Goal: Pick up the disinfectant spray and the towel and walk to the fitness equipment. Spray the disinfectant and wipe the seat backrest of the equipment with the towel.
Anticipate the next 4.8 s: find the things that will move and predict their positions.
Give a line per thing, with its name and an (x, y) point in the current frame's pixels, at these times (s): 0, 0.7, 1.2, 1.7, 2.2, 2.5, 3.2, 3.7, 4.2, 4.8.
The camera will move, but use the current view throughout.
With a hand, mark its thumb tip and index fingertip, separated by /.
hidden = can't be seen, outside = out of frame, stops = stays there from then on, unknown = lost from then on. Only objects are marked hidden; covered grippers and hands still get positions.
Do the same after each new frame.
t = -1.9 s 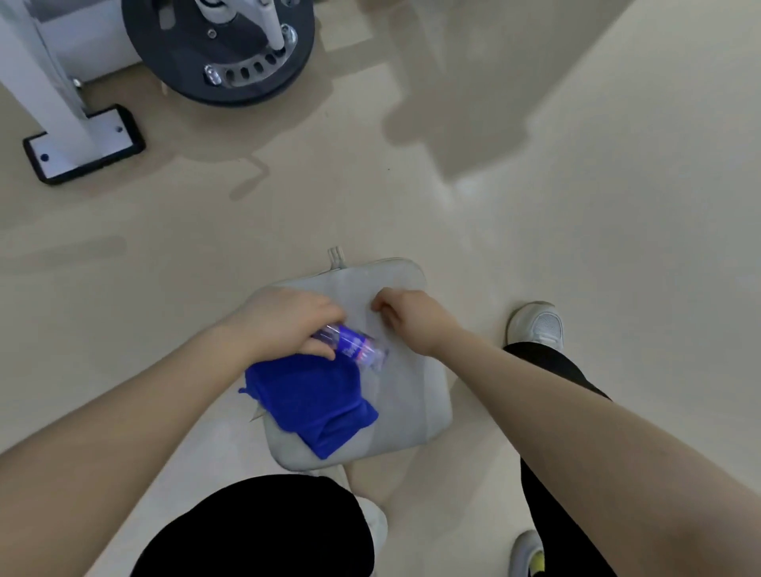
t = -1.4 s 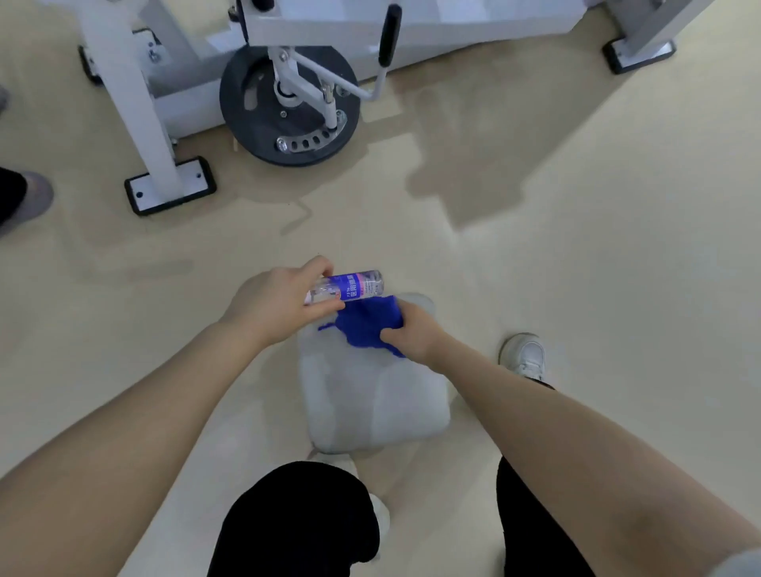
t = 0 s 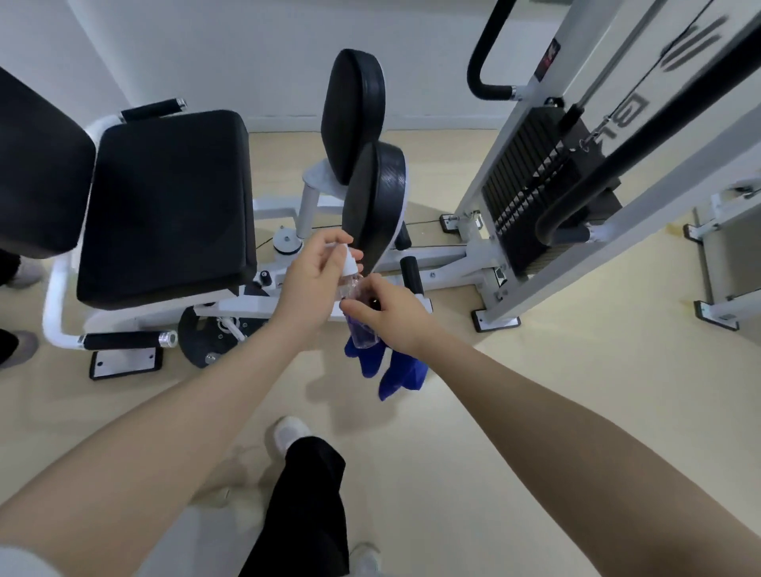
small clear spray bottle with white nozzle: (354, 303) (186, 139) (140, 109) (50, 99) (1, 93) (20, 91) outside outside outside outside
blue towel: (390, 363) (226, 145) (184, 103) (104, 91) (76, 86) (81, 83) (79, 91) (10, 91) (47, 132) outside
left hand: (341, 245)/(355, 238) (194, 115)/(193, 88) (159, 92)/(158, 78) (87, 86)/(100, 91) (48, 75)/(66, 82) (57, 77)/(71, 70) outside outside outside outside
right hand: (340, 300)/(355, 300) (215, 106)/(198, 101) (159, 84)/(160, 88) (96, 81)/(88, 84) (60, 77)/(60, 87) (68, 72)/(64, 79) (96, 87)/(90, 89) (36, 67)/(44, 73) (67, 112)/(72, 120) outside

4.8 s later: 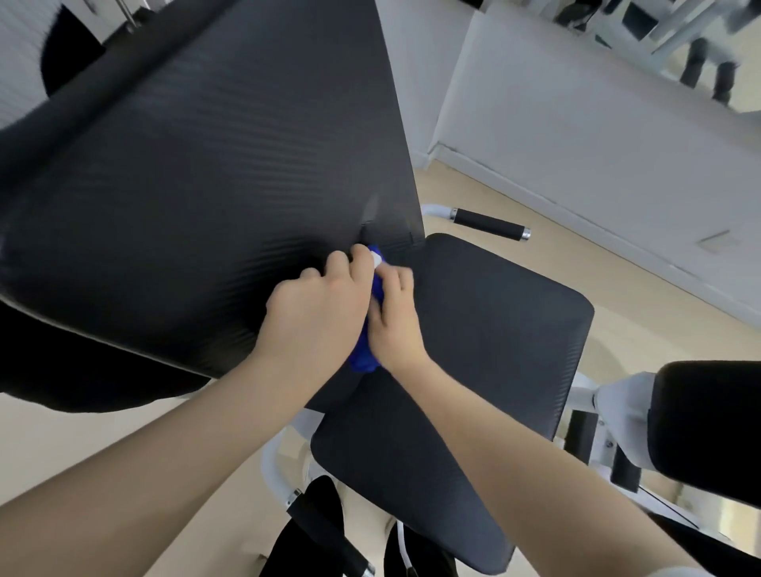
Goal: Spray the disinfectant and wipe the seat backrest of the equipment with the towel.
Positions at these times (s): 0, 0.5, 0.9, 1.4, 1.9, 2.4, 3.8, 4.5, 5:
small clear spray bottle with white nozzle: (351, 276) (361, 300) (364, 309) (369, 307) (372, 282) (361, 281) (274, 181) (280, 219) (274, 220)
blue towel: (370, 321) (391, 271) (412, 279) (417, 247) (397, 232) (384, 237) (388, 217) (355, 135) (345, 100)
left hand: (349, 273)/(345, 260) (371, 282)/(377, 270) (375, 283)/(371, 287) (386, 283)/(367, 290) (370, 286)/(360, 251) (356, 292)/(388, 246) (297, 191)/(334, 154) (245, 228)/(273, 174) (241, 226)/(250, 177)
right hand: (372, 292)/(366, 265) (381, 281)/(392, 254) (420, 257)/(420, 243) (428, 223)/(424, 208) (400, 219)/(396, 194) (386, 233)/(381, 209) (392, 165)/(387, 145) (373, 77)/(360, 36) (364, 34)/outside

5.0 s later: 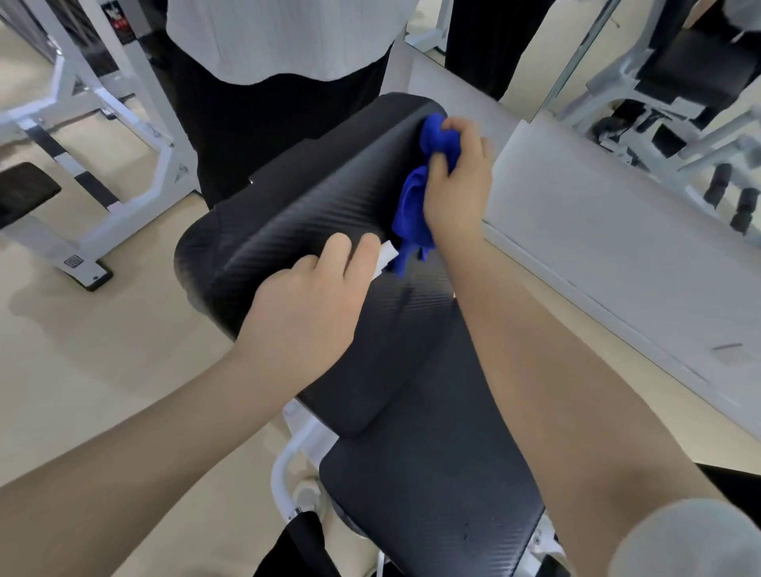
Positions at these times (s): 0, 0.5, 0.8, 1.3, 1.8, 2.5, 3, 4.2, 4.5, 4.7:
small clear spray bottle with white nozzle: (359, 276) (340, 258) (327, 270) (299, 338) (324, 399) (231, 368) (232, 374) (279, 407) (285, 414) (285, 415)
blue towel: (417, 198) (416, 199) (437, 292) (422, 329) (409, 370) (362, 267) (308, 267) (363, 388) (359, 377) (344, 373)
left hand: (337, 276)/(350, 245) (336, 273)/(371, 215) (308, 265)/(362, 225) (288, 349)/(331, 316) (309, 391)/(345, 349) (251, 360)/(236, 337) (254, 359)/(237, 340) (291, 397)/(285, 392) (301, 403)/(292, 390) (300, 412)/(295, 392)
right hand: (440, 161)/(435, 131) (438, 161)/(434, 130) (447, 251)/(434, 233) (419, 283)/(406, 267) (414, 329)/(410, 309) (389, 231)/(387, 200) (328, 237)/(309, 196) (380, 355)/(380, 335) (376, 347)/(377, 324) (367, 345)/(370, 320)

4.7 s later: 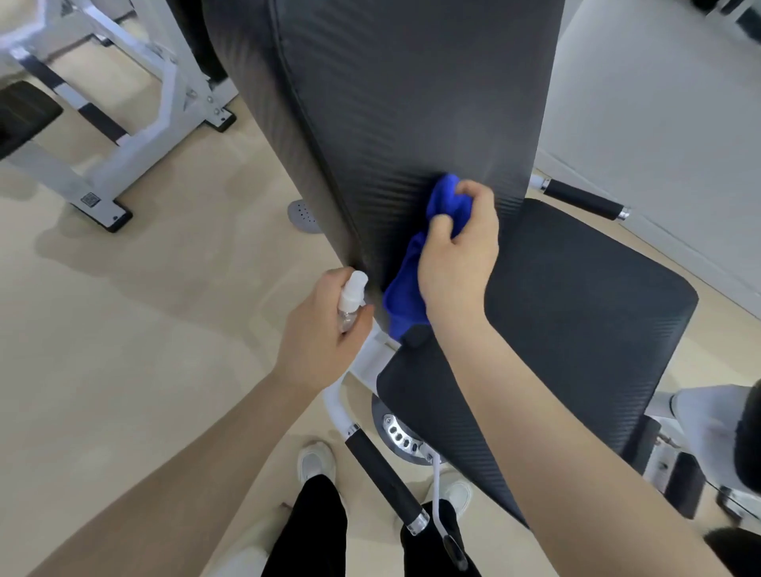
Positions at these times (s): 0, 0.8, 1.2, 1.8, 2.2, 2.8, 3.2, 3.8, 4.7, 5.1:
small clear spray bottle with white nozzle: (348, 310) (366, 331) (370, 327) (371, 339) (405, 332) (423, 299) (423, 298) (471, 254) (500, 206) (501, 228)
blue towel: (416, 259) (426, 290) (423, 284) (433, 284) (456, 216) (449, 173) (486, 152) (499, 47) (522, 55) (511, 198)
left hand: (366, 306)/(358, 284) (377, 327)/(382, 315) (383, 326)/(383, 314) (386, 332)/(381, 319) (416, 325)/(423, 302) (439, 295)/(448, 276) (438, 300)/(446, 275) (490, 245)/(498, 222) (518, 192)/(511, 169) (518, 220)/(521, 197)
right hand: (447, 220)/(449, 189) (442, 270)/(440, 245) (439, 258)/(435, 237) (448, 264)/(442, 242) (477, 188)/(474, 158) (468, 142)/(453, 105) (504, 113)/(502, 77) outside outside (539, 157)/(536, 140)

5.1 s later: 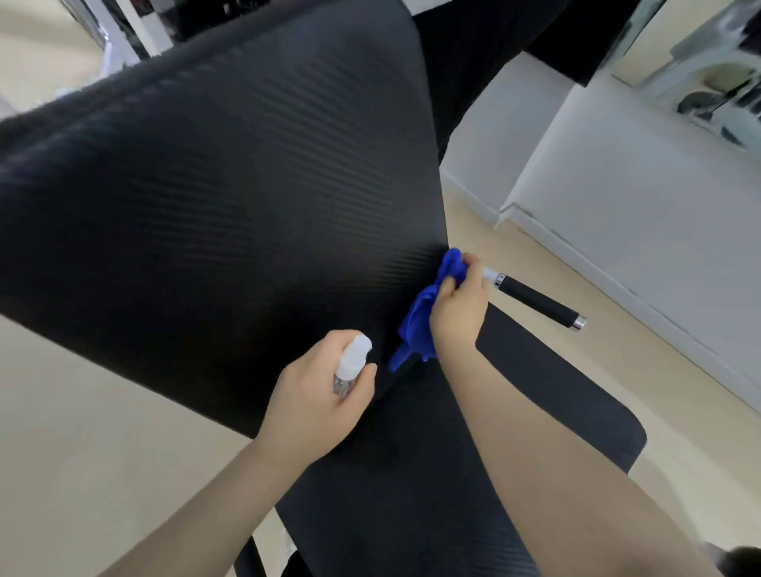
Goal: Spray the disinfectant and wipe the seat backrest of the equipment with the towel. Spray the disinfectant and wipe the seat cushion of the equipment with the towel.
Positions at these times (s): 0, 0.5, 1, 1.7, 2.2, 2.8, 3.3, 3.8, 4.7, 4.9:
small clear spray bottle with white nozzle: (346, 376) (289, 422) (201, 485) (424, 449) (520, 434) (427, 395) stops
blue towel: (426, 312) (393, 337) (275, 352) (586, 557) (617, 516) (550, 443) (605, 410) (561, 376) (552, 367) (517, 386)
left hand: (372, 366)/(371, 346) (314, 419)/(320, 368) (226, 485)/(242, 436) (496, 401)/(514, 367) (528, 441)/(544, 420) (438, 412)/(426, 375) (439, 396)/(436, 360) (434, 396)/(439, 363) (438, 395)/(434, 366) (438, 394)/(435, 369)
right hand: (453, 276)/(455, 256) (417, 301)/(419, 281) (282, 363)/(265, 329) (607, 514)/(602, 492) (647, 476)/(641, 454) (515, 431)/(494, 402) (558, 377)/(547, 356) (519, 355)/(511, 345) (526, 334)/(518, 317) (478, 357)/(476, 337)

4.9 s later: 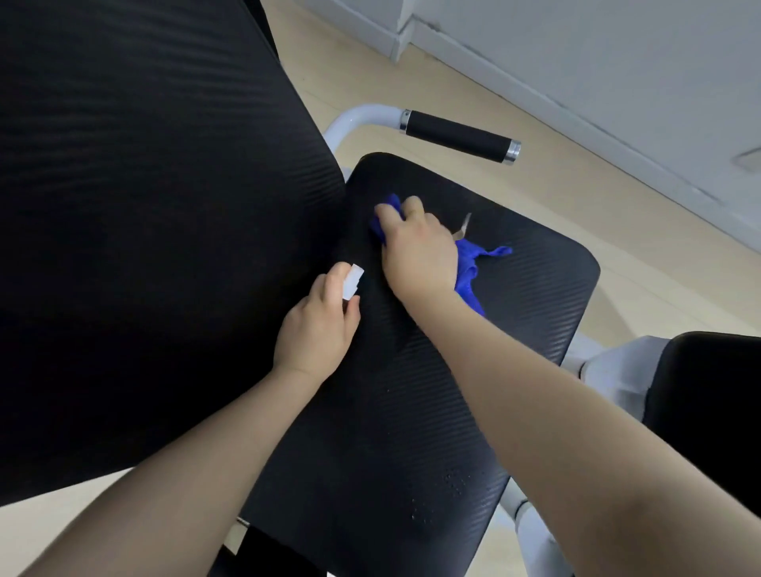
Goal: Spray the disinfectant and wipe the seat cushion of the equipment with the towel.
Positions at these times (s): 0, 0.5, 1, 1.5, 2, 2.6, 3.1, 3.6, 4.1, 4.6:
small clear spray bottle with white nozzle: (345, 296) (345, 299) (341, 299) (343, 306) (356, 351) (322, 387) (292, 418) (286, 405) (295, 388) (294, 390)
blue towel: (452, 256) (477, 298) (525, 327) (510, 355) (526, 371) (525, 401) (479, 443) (473, 420) (432, 371) (407, 319)
left hand: (356, 299)/(345, 267) (360, 298)/(350, 267) (349, 295)/(337, 262) (352, 312)/(352, 253) (359, 354)/(373, 305) (332, 431)/(341, 396) (298, 424)/(301, 368) (291, 414)/(288, 374) (302, 402)/(293, 362) (301, 401)/(291, 359)
right hand: (396, 234)/(389, 207) (410, 285)/(416, 259) (470, 322)/(469, 290) (459, 363)/(442, 336) (476, 362)/(459, 329) (512, 359)/(494, 332) (428, 430)/(423, 387) (409, 410)/(396, 370) (378, 387)/(363, 360) (346, 316)/(337, 290)

